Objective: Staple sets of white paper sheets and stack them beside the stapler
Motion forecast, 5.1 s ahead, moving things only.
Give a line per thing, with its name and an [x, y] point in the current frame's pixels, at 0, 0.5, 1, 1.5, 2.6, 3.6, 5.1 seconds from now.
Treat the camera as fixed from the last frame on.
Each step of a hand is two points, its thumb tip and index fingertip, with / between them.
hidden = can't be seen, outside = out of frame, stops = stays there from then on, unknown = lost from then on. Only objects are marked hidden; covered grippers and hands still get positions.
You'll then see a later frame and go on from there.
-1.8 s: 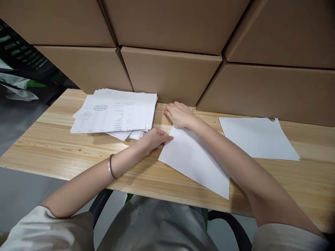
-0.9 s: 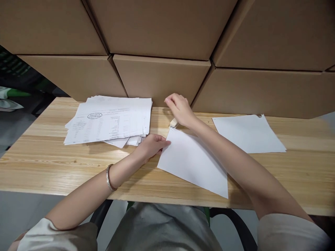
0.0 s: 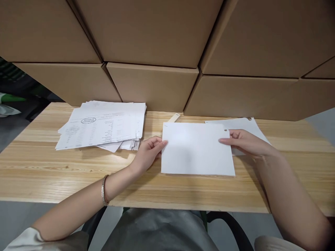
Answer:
set of blank white sheets: [197, 149] [246, 137] [241, 137] stops
printed white sheet with oval stamp: [104, 125] [104, 125] [104, 125] [107, 124] [173, 154] [177, 160] hidden
printed white sheet with oval stamp: hidden hidden hidden hidden [113, 124] [107, 119] [182, 156]
left hand: [170, 141]/[166, 147] [170, 142]/[168, 148] [161, 144]/[163, 143] [79, 115]/[68, 118] [92, 121]/[79, 123] [72, 113]/[71, 111] [154, 149]/[148, 158]
right hand: [219, 141]/[221, 143] [262, 131]/[261, 129] [264, 115]/[264, 119] [133, 124]/[140, 131] [191, 160]/[198, 164] [135, 121]/[150, 131] [194, 139]/[207, 144]

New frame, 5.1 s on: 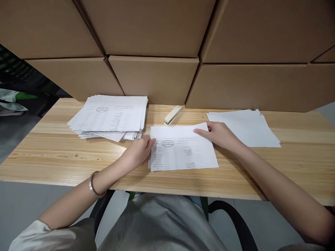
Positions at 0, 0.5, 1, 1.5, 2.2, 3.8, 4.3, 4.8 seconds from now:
printed white sheet with oval stamp: [183, 147] [182, 146] [183, 147] [189, 154] [190, 159] [188, 156] stops
left hand: [155, 140]/[150, 149] [178, 184]/[187, 161] [172, 169]/[177, 147] [173, 167]/[167, 143] [150, 164]/[157, 147] stops

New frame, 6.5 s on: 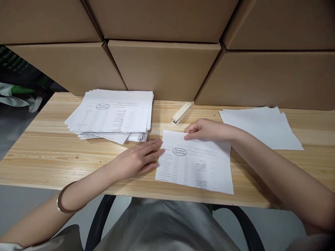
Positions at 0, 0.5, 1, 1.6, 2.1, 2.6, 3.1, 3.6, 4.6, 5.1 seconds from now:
cream stapler: [181, 113] [181, 113] [181, 113] [181, 113] [181, 113] [181, 114] [189, 109] [189, 118] [188, 129] [188, 134]
printed white sheet with oval stamp: [195, 160] [195, 163] [196, 163] [196, 164] [197, 167] [197, 171] [196, 172] [197, 180] [195, 189] [195, 189]
left hand: [156, 164]/[164, 151] [157, 164]/[165, 151] [156, 164]/[165, 151] [156, 164]/[165, 152] [168, 146]/[171, 138] [174, 145]/[175, 152] [176, 144]/[176, 151] [180, 147]/[180, 153] [181, 152]/[175, 160] [181, 153]/[176, 160]
right hand: [185, 140]/[191, 142] [186, 144]/[188, 139] [178, 142]/[186, 140] [176, 138]/[187, 140] [184, 136]/[185, 141] [188, 118]/[180, 112] [185, 117]/[189, 108] [185, 104]/[185, 121] unknown

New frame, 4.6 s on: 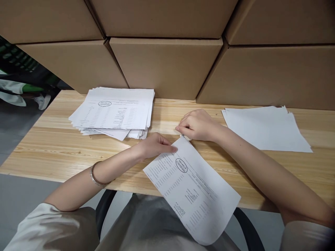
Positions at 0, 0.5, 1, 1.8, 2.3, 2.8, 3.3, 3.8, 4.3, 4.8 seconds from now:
cream stapler: [188, 128] [188, 133] [186, 127] [194, 121] [194, 121] [194, 121] [194, 121] [193, 116] [188, 109] [188, 109]
printed white sheet with oval stamp: [192, 187] [192, 187] [192, 184] [199, 145] [249, 130] [254, 128] [271, 129] stops
printed white sheet with oval stamp: [115, 109] [115, 109] [115, 109] [115, 109] [115, 109] [115, 109] [115, 109] [117, 107] [126, 107] [158, 124]
left hand: [180, 150]/[174, 158] [180, 151]/[175, 158] [179, 149]/[176, 156] [170, 129]/[172, 137] [175, 132]/[178, 134] [171, 148]/[178, 142] [143, 133]/[143, 119] [143, 124]/[144, 120] [150, 129]/[153, 127] [141, 123]/[138, 107]

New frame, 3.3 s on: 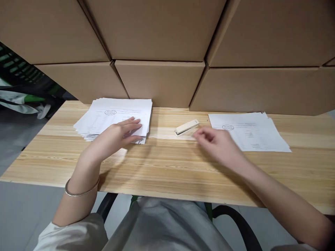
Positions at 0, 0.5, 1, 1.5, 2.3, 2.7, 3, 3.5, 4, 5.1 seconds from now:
cream stapler: [187, 127] [187, 122] [181, 116] stops
printed white sheet with oval stamp: [118, 116] [119, 115] [127, 115] [156, 130] [187, 141] [190, 135] [185, 141] [177, 148] hidden hidden
printed white sheet with oval stamp: hidden hidden hidden [121, 112] [120, 115] [123, 115] [123, 114] [126, 115] [171, 150] [210, 151]
left hand: [142, 138]/[142, 125] [143, 130]/[143, 127] [149, 134]/[151, 133] [141, 129]/[138, 115] [142, 132]/[147, 125] [137, 126]/[136, 123] [139, 127]/[137, 126] [136, 119]/[136, 117] [202, 183]/[200, 175] [163, 148]/[168, 138]
right hand: [195, 135]/[194, 139] [172, 130]/[174, 135] [151, 120]/[156, 125] [175, 137]/[185, 144] [206, 135]/[206, 141] [209, 132]/[212, 137] [205, 144]/[205, 146] [198, 148]/[193, 150] [201, 142]/[199, 153] [213, 149]/[206, 141]

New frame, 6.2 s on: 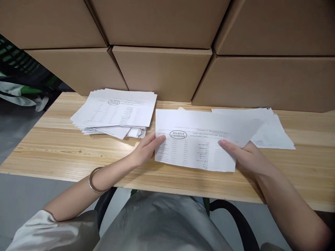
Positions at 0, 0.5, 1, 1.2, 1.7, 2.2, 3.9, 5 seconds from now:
cream stapler: [182, 109] [182, 109] [182, 109] [182, 109] [193, 109] [190, 115] hidden [189, 117]
printed white sheet with oval stamp: [202, 139] [196, 141] [192, 147] [191, 152] [190, 164] [191, 175] [185, 179] [190, 161]
left hand: [165, 135]/[171, 134] [164, 131]/[171, 136] [166, 132]/[171, 136] [170, 133]/[172, 140] [173, 137]/[176, 142] [173, 141]/[178, 144] [174, 145]/[174, 154] [174, 136]/[175, 142]
right hand: [219, 140]/[209, 132] [214, 141]/[204, 139] [236, 116]/[226, 131] [200, 115]/[201, 113] [189, 111]/[191, 104] [188, 100]/[185, 120] unknown

